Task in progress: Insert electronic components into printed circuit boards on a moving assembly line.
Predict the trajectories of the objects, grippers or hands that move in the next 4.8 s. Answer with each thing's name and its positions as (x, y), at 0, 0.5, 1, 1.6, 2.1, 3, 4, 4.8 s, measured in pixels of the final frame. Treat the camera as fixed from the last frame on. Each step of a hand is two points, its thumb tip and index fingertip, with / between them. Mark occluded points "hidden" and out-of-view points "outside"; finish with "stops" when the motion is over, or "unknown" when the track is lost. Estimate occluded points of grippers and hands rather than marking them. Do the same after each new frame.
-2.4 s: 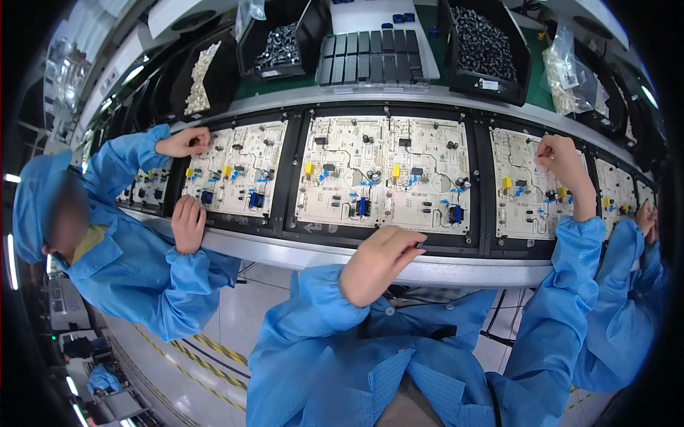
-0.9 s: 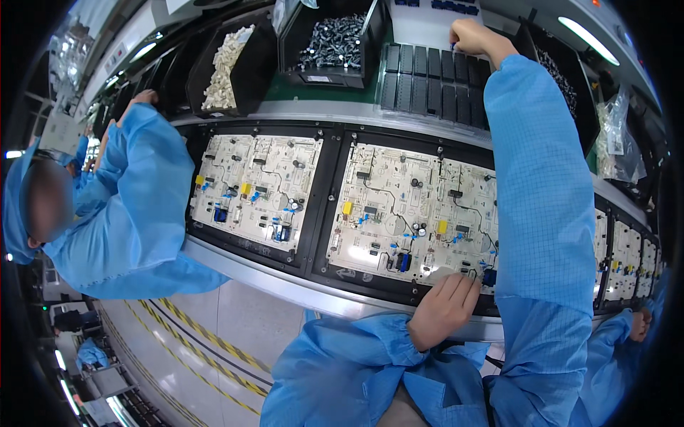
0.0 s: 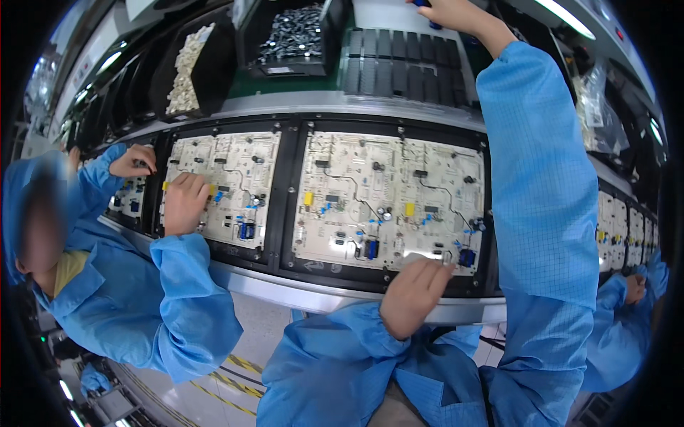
blue transformer: (430, 13) (556, 139) (578, 166) (584, 194) (579, 254) (555, 274) (551, 255) (549, 258)
small cylindrical capacitor: hidden (447, 260) (453, 260) (462, 260) stops
small cylindrical capacitor: hidden hidden hidden hidden hidden hidden (517, 180) (533, 263)
left hand: (440, 284)/(450, 263) (443, 265)/(445, 254) (441, 264)/(445, 254) (417, 151)/(415, 126) (312, 52)/(305, 48) outside/(280, 14) (509, 190)/(515, 167) (528, 270)/(533, 263)
right hand: (418, 7)/(415, 2) (546, 144)/(544, 118) (567, 169)/(567, 147) (572, 198)/(577, 176) (567, 257)/(576, 239) (544, 282)/(555, 263) (547, 265)/(551, 245) (543, 266)/(547, 250)

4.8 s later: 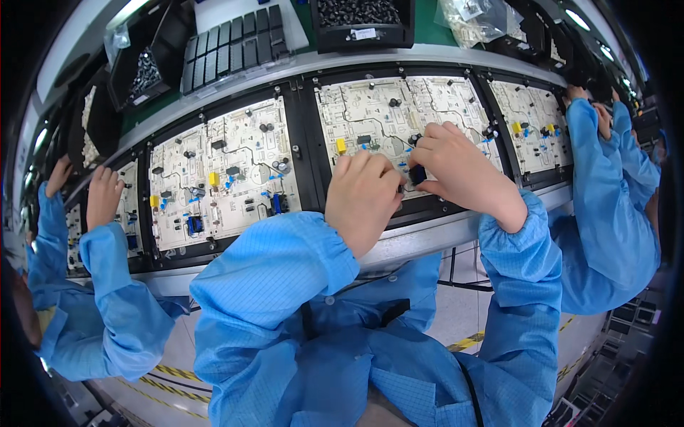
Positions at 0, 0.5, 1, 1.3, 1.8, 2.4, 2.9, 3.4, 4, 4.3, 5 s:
small black rectangular chip: hidden hidden hidden hidden hidden hidden hidden (258, 9) (331, 97) (344, 100) (343, 107)
left hand: (400, 198)/(401, 187) (396, 194)/(397, 182) (395, 196)/(399, 184) (399, 194)/(402, 179) (398, 192)/(401, 181) (256, 40)/(250, 30) (258, 42)/(256, 35) (261, 16)/(256, 13) (317, 108)/(317, 96) (330, 109)/(330, 99) (329, 114)/(326, 104)
right hand: (428, 188)/(420, 166) (399, 81)/(401, 65) outside outside (381, 52)/(387, 45) (432, 78)/(433, 71) (468, 97)/(466, 92) stops

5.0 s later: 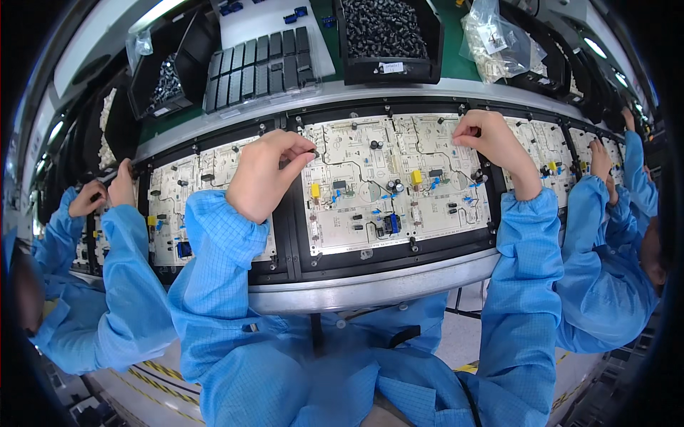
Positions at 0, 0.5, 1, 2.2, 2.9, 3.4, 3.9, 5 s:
blue transformer: (290, 18) (290, 18) (290, 18) (290, 18) (290, 18) (290, 18) (290, 18) (286, 1)
small black capacitor: hidden hidden (405, 29) (463, 119) (463, 121) (465, 124) hidden hidden
left hand: (308, 157)/(308, 146) (309, 153)/(311, 140) (309, 141)/(316, 139) (317, 141)/(321, 133) (312, 149)/(317, 137) (315, 159)/(321, 144) (182, 69)/(179, 72) (232, 4)/(227, 5)
right hand: (458, 141)/(460, 136) (415, 31)/(412, 30) (412, 32)/(412, 27) (467, 127)/(468, 120) (468, 129)/(468, 122) (469, 130)/(469, 123) (500, 93)/(492, 90) outside/(303, 8)

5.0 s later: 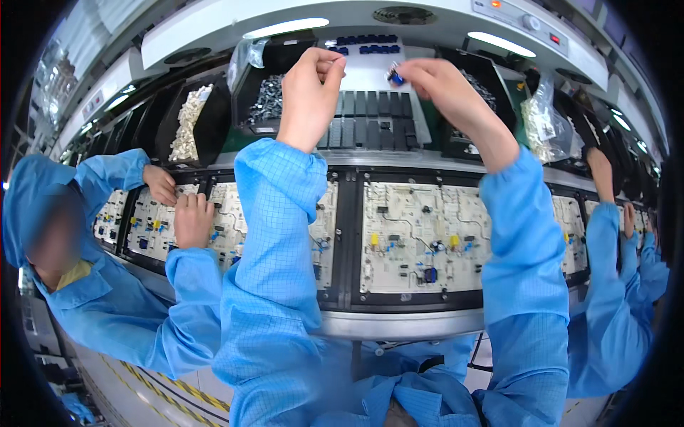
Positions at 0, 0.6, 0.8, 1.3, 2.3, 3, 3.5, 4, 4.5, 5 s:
blue transformer: (395, 77) (510, 279) (508, 280) (507, 272) (502, 268) (506, 271) (509, 269) (502, 264) (501, 263) (501, 272)
small cylindrical capacitor: (342, 66) (474, 217) (480, 220) (470, 217) (470, 221) (478, 238) (481, 268) (474, 289) (479, 291) (489, 284)
left hand: (348, 61)/(342, 59) (472, 218)/(471, 205) (475, 227)/(475, 214) (466, 224)/(466, 213) (476, 231)/(470, 217) (480, 247)/(479, 232) (479, 277)/(482, 261) (473, 299)/(475, 284) (477, 300)/(477, 288) (487, 290)/(488, 280)
right hand: (403, 73)/(400, 81) (507, 288)/(519, 267) (508, 291)/(519, 272) (511, 283)/(507, 265) (506, 278)/(506, 259) (499, 276)/(503, 266) (515, 279)/(506, 262) (506, 271)/(501, 254) (503, 269)/(500, 254) (513, 231)/(511, 226)

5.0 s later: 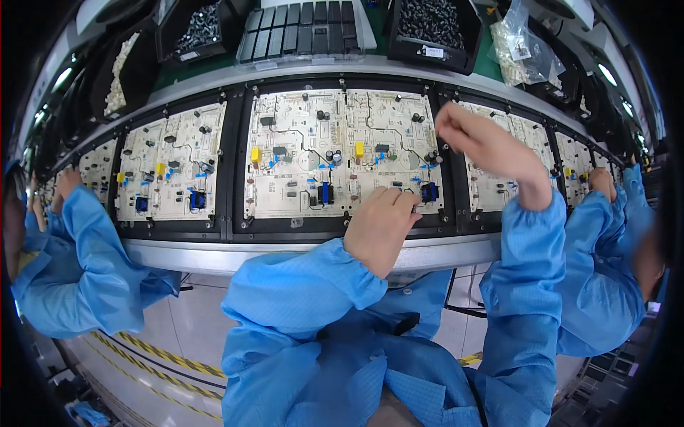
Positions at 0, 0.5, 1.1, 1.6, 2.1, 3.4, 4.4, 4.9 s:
small cylindrical capacitor: hidden hidden hidden hidden hidden (212, 17) (363, 36) (230, 156)
left hand: (416, 217)/(415, 203) (404, 208)/(406, 195) (403, 208)/(409, 195) (316, 20)/(312, 5) outside (213, 21)/(215, 14) (358, 37)/(346, 31) (229, 152)/(253, 149)
right hand: (445, 140)/(443, 135) (444, 87)/(436, 85) (499, 86)/(495, 82) (506, 129)/(501, 121) (507, 137)/(503, 127) (508, 140)/(506, 131) (504, 134)/(503, 125) (504, 135)/(502, 127)

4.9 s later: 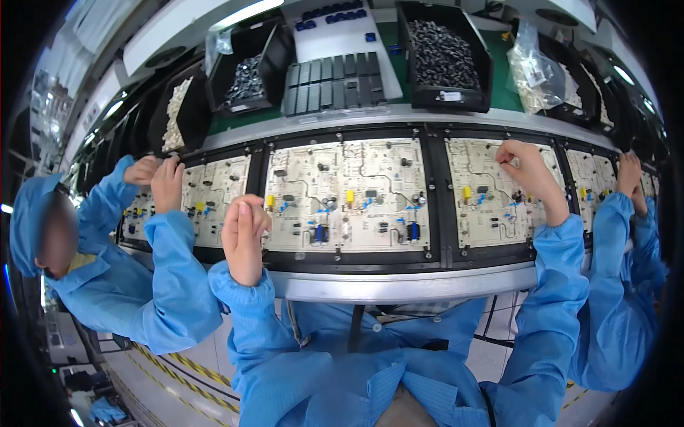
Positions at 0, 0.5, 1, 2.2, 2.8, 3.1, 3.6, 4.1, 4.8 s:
small cylindrical capacitor: (245, 205) (259, 226) (256, 247) hidden hidden hidden hidden hidden hidden
small black rectangular chip: hidden hidden (344, 101) (356, 145) (356, 163) (358, 162) (354, 167) stops
left hand: (243, 202)/(262, 200) (257, 228)/(266, 215) (254, 248)/(260, 237) (518, 225)/(520, 220) (511, 239)/(511, 232) (510, 237)/(512, 227) (497, 227)/(497, 218) (490, 221)/(495, 211) (446, 171)/(450, 161)
right hand: (506, 166)/(503, 159) (372, 104)/(373, 97) (354, 105)/(351, 96) (365, 146)/(369, 141) (366, 165)/(366, 158) (368, 166)/(367, 158) (385, 104)/(396, 96) (457, 76)/(455, 69) (500, 94)/(494, 87)

